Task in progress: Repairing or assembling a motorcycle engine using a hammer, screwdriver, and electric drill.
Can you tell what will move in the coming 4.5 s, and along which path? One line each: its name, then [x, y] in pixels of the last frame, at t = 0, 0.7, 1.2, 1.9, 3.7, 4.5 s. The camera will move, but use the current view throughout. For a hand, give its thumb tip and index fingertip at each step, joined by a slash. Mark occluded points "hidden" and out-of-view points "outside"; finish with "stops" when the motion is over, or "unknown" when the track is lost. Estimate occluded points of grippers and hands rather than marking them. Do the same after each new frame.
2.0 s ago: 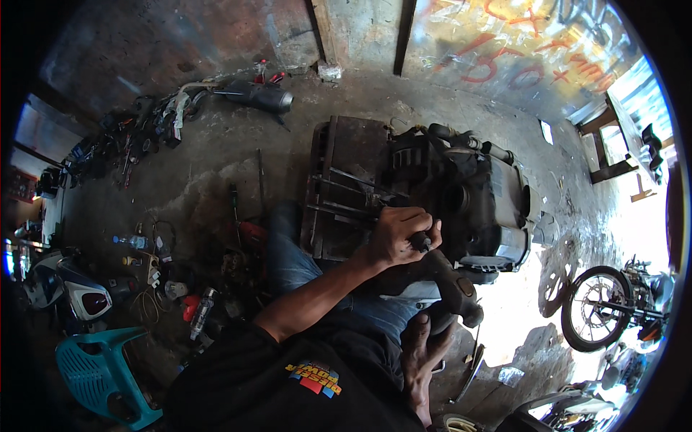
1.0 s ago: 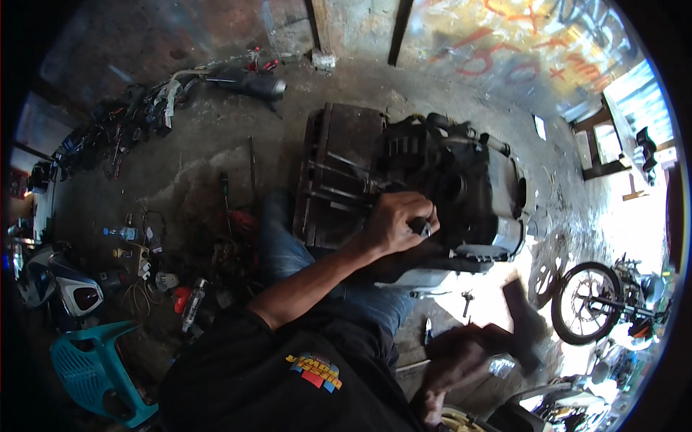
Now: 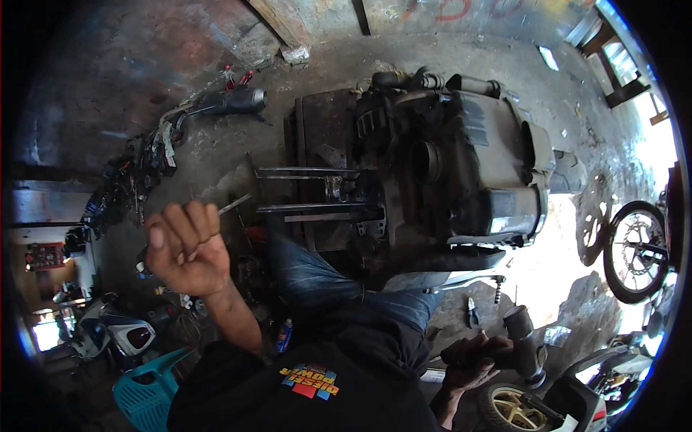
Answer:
ball-peen hammer: [510, 351] [509, 329] [510, 324] [514, 325] [500, 316] [509, 325]
black-handled screwdriver: [192, 231] [308, 184] [388, 179] hidden hidden hidden
left hand: [149, 235]/[176, 258] [386, 183]/[336, 199] [447, 192]/[397, 197] [384, 179]/[342, 198] [415, 153]/[391, 184] [363, 172]/[333, 212]
right hand: [479, 368]/[491, 338] [500, 329]/[496, 323] [502, 323]/[493, 320] [510, 326]/[496, 325] [502, 315]/[487, 315] [508, 324]/[493, 325]

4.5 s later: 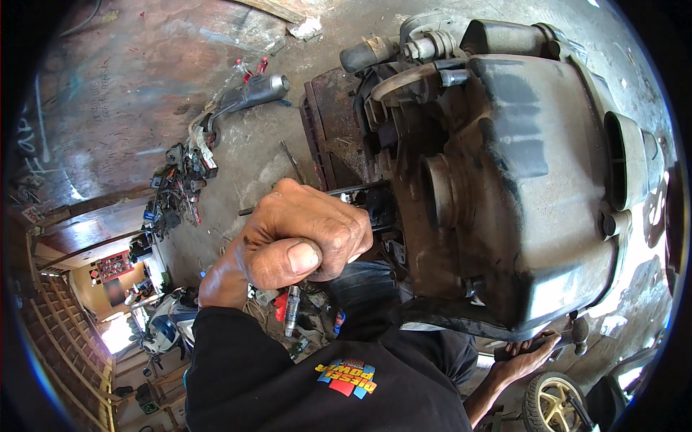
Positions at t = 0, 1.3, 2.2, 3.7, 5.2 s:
ball-peen hammer: [560, 339] hidden [512, 295] hidden hidden
black-handled screwdriver: hidden [302, 259] [334, 214] [352, 213] [352, 213]
red electric drill: hidden hidden [304, 322] [315, 212] [413, 366]
left hand: [305, 263]/[308, 279] [361, 290]/[344, 237] [338, 247]/[373, 169] [320, 201]/[311, 208] [406, 346]/[422, 341]
right hand: [560, 338]/[544, 335] [507, 316]/[499, 319] [507, 302]/[517, 300] [375, 309]/[380, 296] [386, 410]/[446, 343]

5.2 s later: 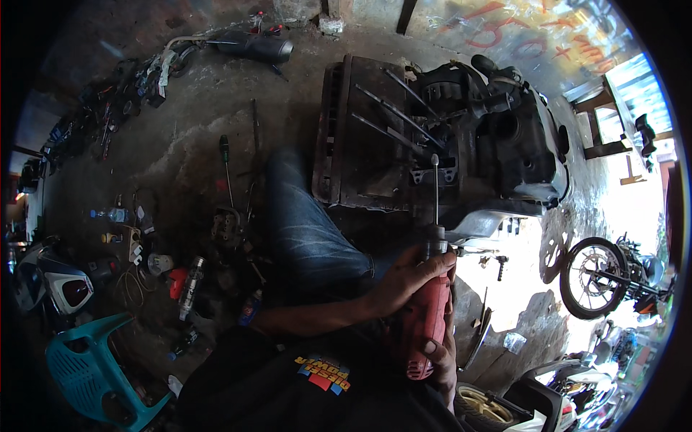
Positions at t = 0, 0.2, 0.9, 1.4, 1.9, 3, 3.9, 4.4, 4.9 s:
black-handled screwdriver: [487, 106] [487, 106] [487, 106] [487, 106] [487, 106] [487, 106] [468, 108] stops
red electric drill: [428, 302] [427, 292] [426, 282] [425, 279] [425, 279] [425, 289] [417, 278] stops
left hand: [447, 258]/[450, 261] [441, 241]/[444, 245] [441, 226]/[443, 232] [440, 226]/[445, 230] [441, 227]/[443, 235] [439, 255]/[439, 263] [461, 125]/[452, 126] [451, 121]/[444, 121] [452, 117]/[444, 117]
right hand: [426, 348]/[442, 287] [425, 334]/[438, 278] [422, 324]/[438, 269] [421, 320]/[438, 267] [422, 317]/[437, 266] [419, 296]/[429, 252] [408, 267]/[408, 258] [411, 262]/[411, 252] [409, 271]/[411, 257]

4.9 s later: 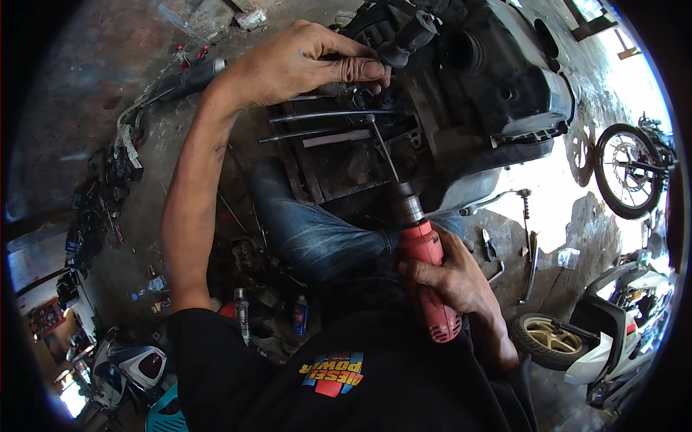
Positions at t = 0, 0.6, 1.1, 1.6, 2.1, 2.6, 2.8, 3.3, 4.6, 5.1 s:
black-handled screwdriver: [396, 52] [394, 53] [393, 53] [386, 43] outside [415, 22] [416, 25] [412, 15] [388, 40] [391, 41]
red electric drill: [424, 259] [425, 259] [423, 258] [417, 258] [412, 262] [413, 261] [412, 259] [409, 255] [402, 258] [400, 258]
left hand: [377, 76]/[377, 75] [372, 74]/[377, 77] [377, 67]/[378, 77] [379, 58]/[383, 72] outside/[345, 20] [414, 24]/[415, 26] [409, 28]/[416, 26] [410, 19]/[428, 12] outside/[414, 14] [401, 5]/[410, 24]
right hand: [401, 270]/[406, 245] [410, 284]/[408, 248] [408, 282]/[405, 248] [402, 279]/[399, 244] [395, 283]/[395, 243] [396, 281]/[397, 245] [398, 277]/[399, 251] [386, 265]/[397, 250] [384, 271]/[394, 250] [383, 274]/[391, 251]

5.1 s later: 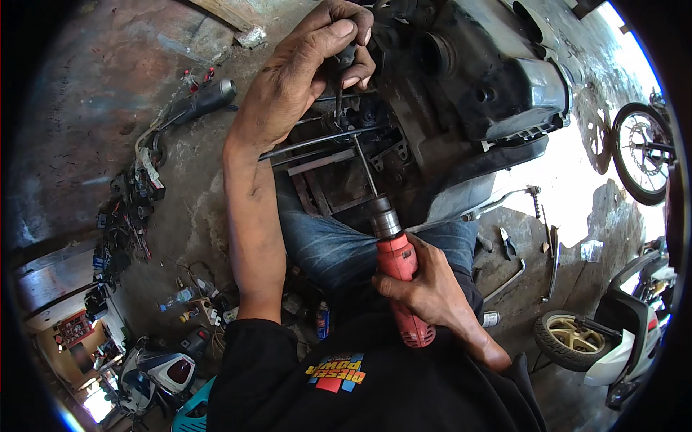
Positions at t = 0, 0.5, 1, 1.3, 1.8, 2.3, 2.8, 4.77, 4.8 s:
left hand: [345, 27]/[364, 41] [341, 29]/[369, 38] [342, 27]/[368, 42] [343, 30]/[369, 43] [349, 26]/[366, 43] [351, 27]/[381, 33] [354, 26]/[377, 36] [322, 14]/[340, 35] [320, 14]/[340, 35]

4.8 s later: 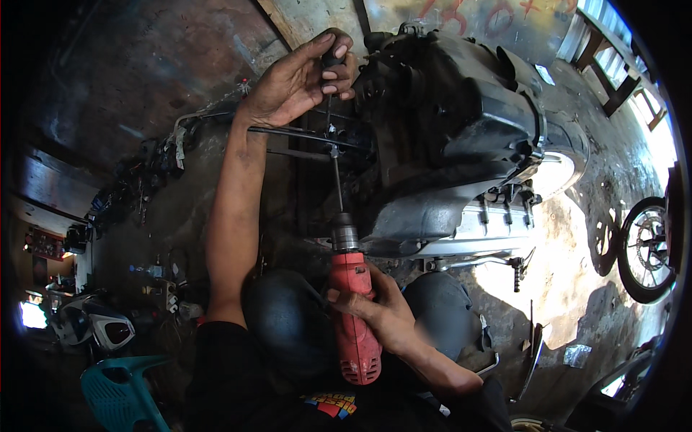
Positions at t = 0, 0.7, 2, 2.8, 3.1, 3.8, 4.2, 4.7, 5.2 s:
red electric drill: [353, 292] [342, 277] [343, 278] [340, 280] [338, 278] [337, 276] stops
right hand: [328, 297]/[336, 278] [322, 285]/[329, 265] [320, 297]/[325, 274] [317, 298]/[322, 271] [315, 294]/[322, 270] [316, 294]/[321, 271] [314, 293]/[321, 272] stops

